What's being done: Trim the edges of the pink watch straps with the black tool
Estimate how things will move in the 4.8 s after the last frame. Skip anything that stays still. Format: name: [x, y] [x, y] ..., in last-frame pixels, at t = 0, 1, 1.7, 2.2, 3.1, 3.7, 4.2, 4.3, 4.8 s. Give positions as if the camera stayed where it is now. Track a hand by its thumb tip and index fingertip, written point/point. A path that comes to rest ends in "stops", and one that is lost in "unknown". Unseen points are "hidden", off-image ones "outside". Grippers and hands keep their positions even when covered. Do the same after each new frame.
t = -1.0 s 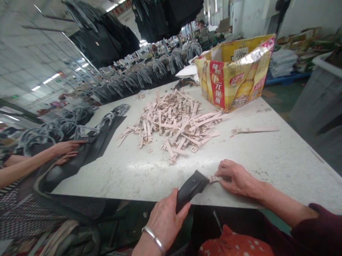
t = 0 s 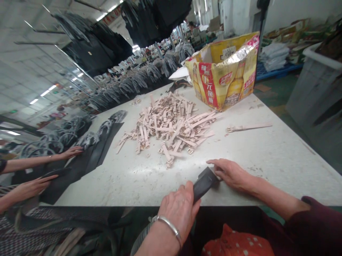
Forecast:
black handheld trimmer: [202, 185] [190, 186] [185, 188] [185, 181] [193, 195] [193, 182] [176, 196] [177, 196] [179, 198]
pink strap with buckle: [221, 178] [221, 179] [218, 177] [215, 179] [220, 188] [222, 180] [247, 133] stops
pink strap with buckle: hidden hidden hidden hidden hidden hidden hidden [200, 143] [208, 166]
left hand: [194, 200]/[191, 196] [185, 200]/[180, 199] [180, 202]/[174, 199] [181, 193]/[177, 191] [186, 208]/[181, 204] [190, 197]/[184, 191] [171, 210]/[167, 206] [172, 211]/[168, 206] [174, 215]/[171, 209]
right hand: [217, 172]/[207, 165] [218, 173]/[208, 164] [217, 172]/[209, 167] [218, 177]/[215, 178] [223, 186]/[217, 181] [222, 181]/[211, 168] [227, 138]/[221, 135] [212, 145]/[205, 142] [207, 167]/[206, 168]

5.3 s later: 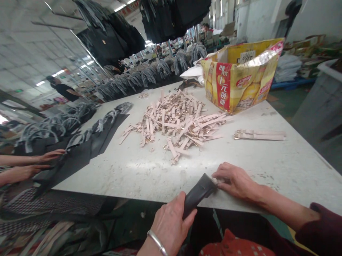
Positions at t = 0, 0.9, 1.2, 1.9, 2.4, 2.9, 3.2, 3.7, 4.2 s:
black handheld trimmer: [197, 193] [197, 189] [195, 193] [195, 195] [194, 188] [196, 192] [212, 195] [209, 194] [204, 184]
pink strap with buckle: [224, 181] [224, 181] [224, 185] [226, 186] [227, 186] [230, 184] [235, 183] [237, 181] [236, 180]
left hand: [191, 210]/[187, 206] [191, 204]/[186, 199] [190, 208]/[184, 203] [190, 210]/[184, 206] [190, 202]/[185, 199] [191, 207]/[186, 204] [203, 210]/[200, 206] [201, 206]/[197, 202] [198, 198]/[192, 195]
right hand: [220, 185]/[213, 180] [221, 182]/[223, 185] [217, 174]/[220, 177] [227, 189]/[220, 186] [230, 188]/[216, 185] [233, 184]/[224, 182] [232, 184]/[225, 183] [234, 183]/[223, 168] [234, 183]/[223, 169]

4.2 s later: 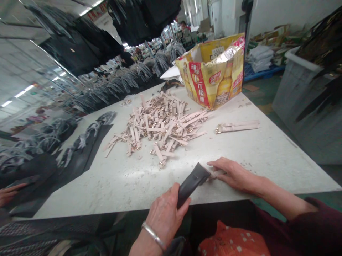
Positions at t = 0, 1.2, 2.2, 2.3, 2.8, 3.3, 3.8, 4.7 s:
black handheld trimmer: [191, 183] [199, 184] [179, 195] [180, 198] [178, 197] [184, 203] stops
pink strap with buckle: [220, 174] [223, 172] [214, 183] [215, 185] [214, 185] [217, 181] [216, 182] [218, 180]
left hand: [185, 199]/[181, 197] [192, 200]/[187, 197] [176, 211]/[171, 210] [177, 214]/[172, 212] [174, 213]/[169, 213] [178, 220]/[173, 217] [178, 218]/[173, 211] [179, 219]/[175, 212]
right hand: [220, 176]/[208, 165] [221, 176]/[209, 169] [217, 182]/[215, 186] [217, 186]/[215, 189] [217, 191]/[201, 190] [214, 187]/[203, 177] [210, 192]/[207, 193] [210, 185]/[211, 189]

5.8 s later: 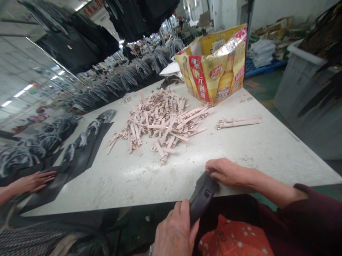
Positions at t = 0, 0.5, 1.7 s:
black handheld trimmer: [201, 197] [198, 203] [192, 199]
left hand: [189, 217]/[188, 210] [184, 223]/[186, 207] [180, 218]/[180, 202]
right hand: [215, 176]/[211, 177] [219, 179]/[209, 179] [212, 175]/[204, 170]

